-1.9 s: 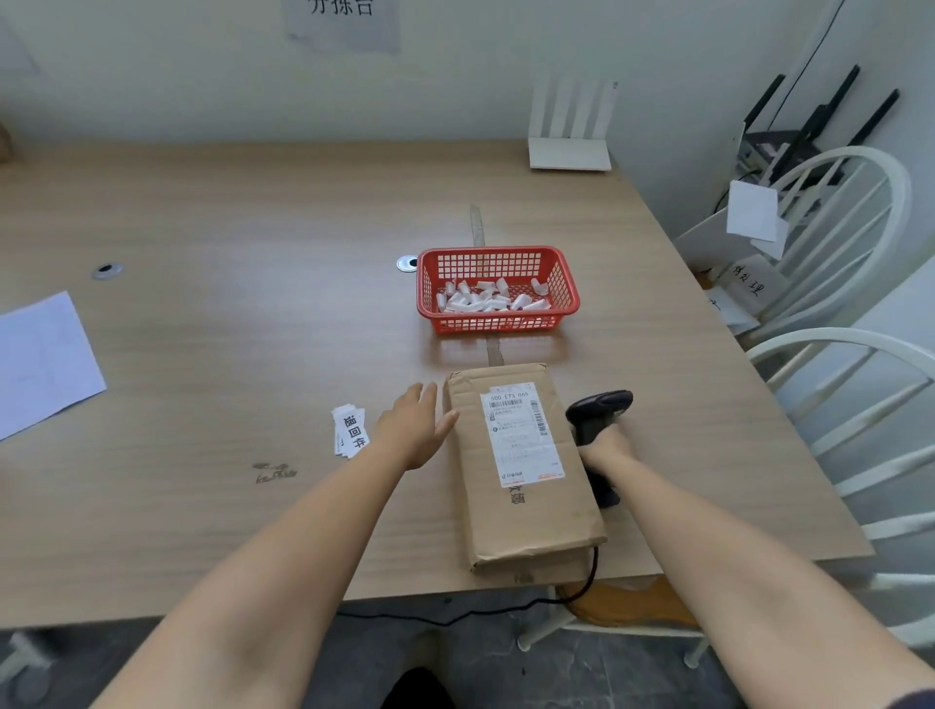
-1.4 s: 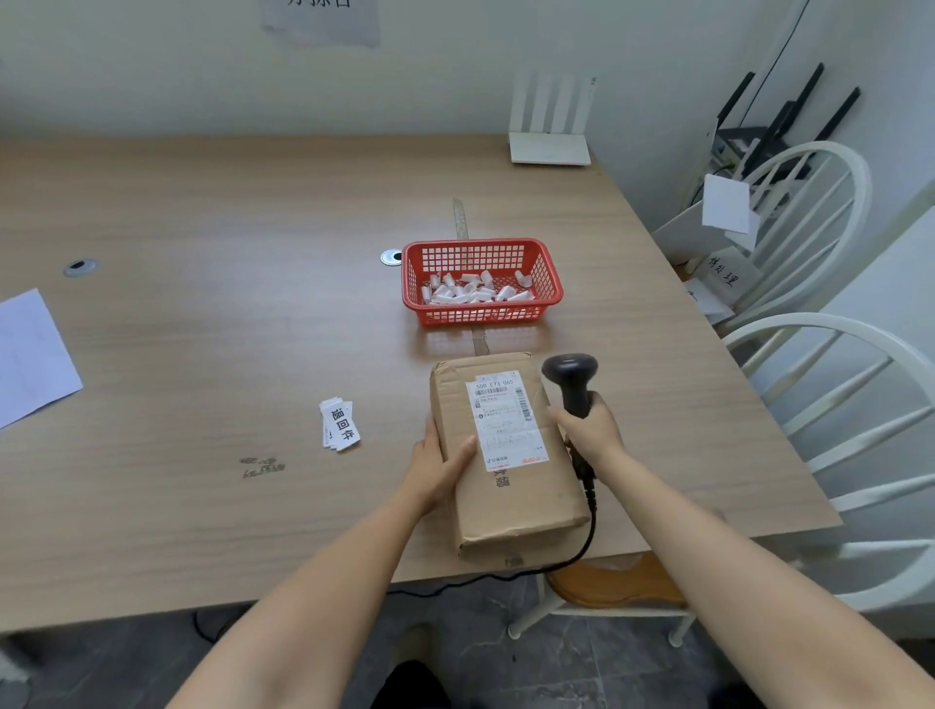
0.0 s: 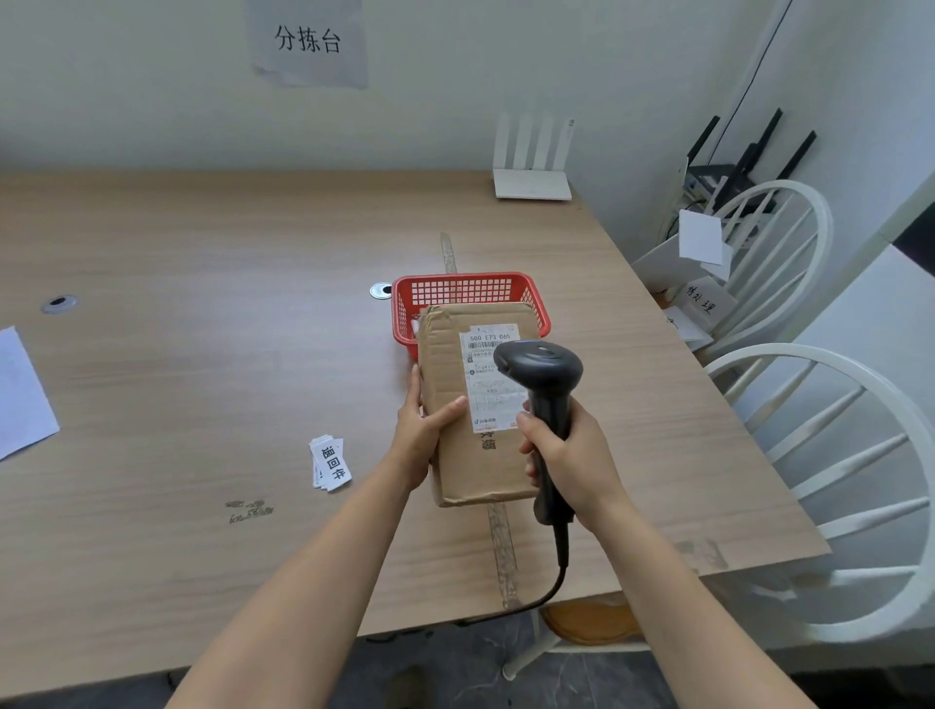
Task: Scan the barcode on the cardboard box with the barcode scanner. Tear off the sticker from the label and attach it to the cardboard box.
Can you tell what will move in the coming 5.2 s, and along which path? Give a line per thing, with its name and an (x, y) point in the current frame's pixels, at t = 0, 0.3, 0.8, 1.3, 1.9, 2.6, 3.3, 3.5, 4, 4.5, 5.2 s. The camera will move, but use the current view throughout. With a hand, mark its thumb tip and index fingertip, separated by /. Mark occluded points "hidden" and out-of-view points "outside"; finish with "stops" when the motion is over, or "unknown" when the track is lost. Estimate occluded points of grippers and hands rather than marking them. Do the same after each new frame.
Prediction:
cardboard box: (482, 405) (482, 405) (474, 407) (483, 454) (486, 452) (438, 441) stops
black barcode scanner: (548, 418) (546, 417) (542, 424) (562, 432) (600, 468) (581, 475) stops
white sticker with black characters: (333, 462) (333, 462) (333, 462) (333, 462) (333, 462) (333, 462) (333, 453) (334, 453) (334, 385) (356, 323) (373, 311)
left hand: (472, 401)/(441, 362) (469, 401)/(434, 363) (464, 402)/(428, 364) (456, 443)/(440, 423) (463, 443)/(442, 425) (408, 435)/(391, 416) (332, 464)/(327, 447) (334, 464)/(328, 441) (334, 399)/(336, 401) (384, 342)/(395, 338) (400, 334)/(410, 332)
right hand: (517, 413)/(524, 417) (514, 411)/(520, 418) (512, 416)/(517, 424) (532, 428)/(542, 430) (579, 469)/(615, 458) (558, 411)/(595, 386) (336, 478)/(359, 463) (335, 476)/(359, 461) (365, 400)/(374, 380) (388, 341)/(389, 326) (406, 332)/(404, 317)

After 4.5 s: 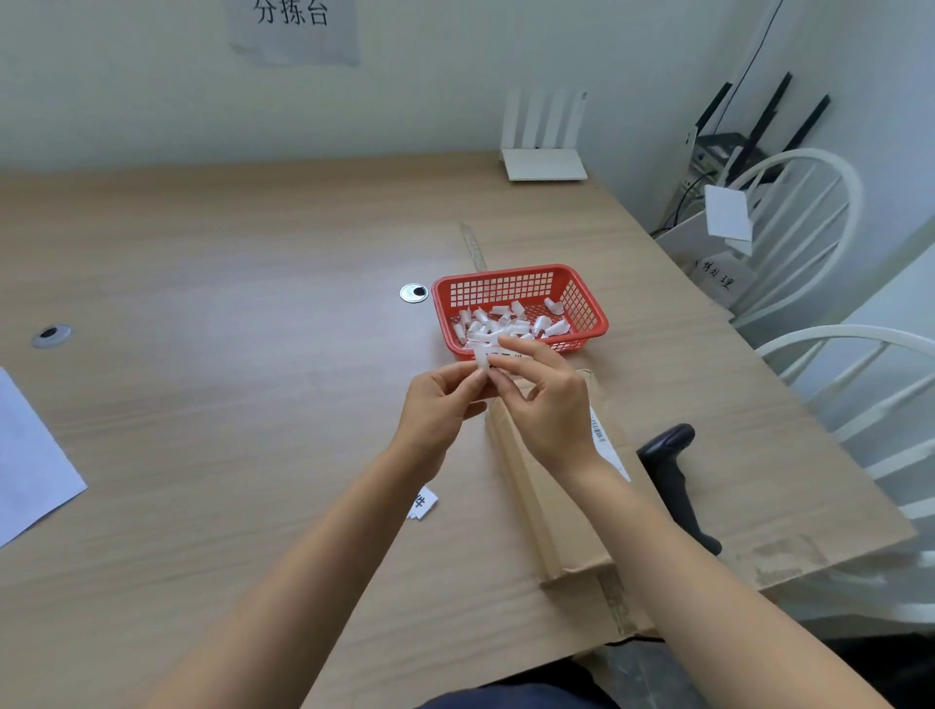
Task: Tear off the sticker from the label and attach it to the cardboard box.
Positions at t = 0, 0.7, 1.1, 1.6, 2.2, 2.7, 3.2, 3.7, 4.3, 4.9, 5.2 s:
white sticker with black characters: (484, 361) (498, 348) (507, 354) (514, 368) (526, 380) (524, 367) (522, 369) (521, 370) (548, 362) (665, 312) (657, 323)
sticker backing paper: hidden hidden hidden hidden hidden hidden hidden hidden (525, 377) (550, 302) (551, 288)
left hand: (486, 370)/(504, 367) (502, 359)/(515, 356) (511, 357)/(523, 359) (516, 372)/(527, 375) (526, 383)/(539, 383) (522, 368)/(535, 363) (520, 367)/(533, 368) (523, 372)/(535, 377) (515, 371)/(524, 375) (542, 308)/(550, 307) (540, 284)/(545, 285)
right hand: (493, 369)/(491, 352) (515, 358)/(510, 341) (516, 366)/(514, 348) (522, 377)/(521, 361) (535, 378)/(533, 387) (532, 366)/(526, 356) (532, 375)/(527, 356) (529, 379)/(527, 368) (569, 352)/(567, 358) (707, 308)/(706, 304) (693, 317)/(692, 315)

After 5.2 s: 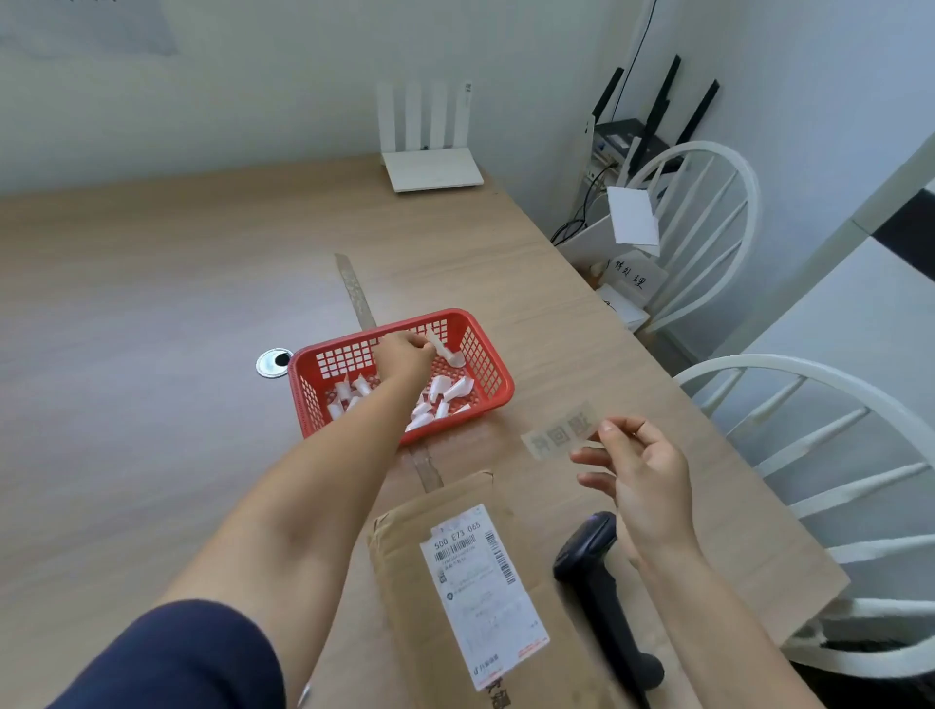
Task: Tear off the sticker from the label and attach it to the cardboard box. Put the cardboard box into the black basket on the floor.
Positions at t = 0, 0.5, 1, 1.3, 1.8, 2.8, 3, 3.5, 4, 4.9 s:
cardboard box: (489, 614) (489, 614) (489, 614) (489, 614) (489, 614) (489, 614) (489, 614) (483, 603) (552, 598) outside
white sticker with black characters: (561, 433) (531, 426) (478, 453) (473, 480) (445, 492) (441, 493) (441, 493) (448, 506) (575, 481) outside
left hand: (426, 349)/(433, 346) (433, 376)/(439, 377) (475, 476)/(476, 477) (449, 489)/(450, 497) (428, 487)/(414, 481) (384, 514)/(361, 494) (380, 538)/(335, 513) (475, 687)/(410, 606) outside/(487, 578) outside
right hand: (604, 420)/(602, 424) (556, 429)/(554, 430) (479, 499)/(480, 491) (485, 484)/(509, 438) (458, 472)/(468, 476) (504, 478)/(509, 465) (501, 508)/(512, 480) (510, 638)/(533, 557) (597, 688)/(661, 590) outside

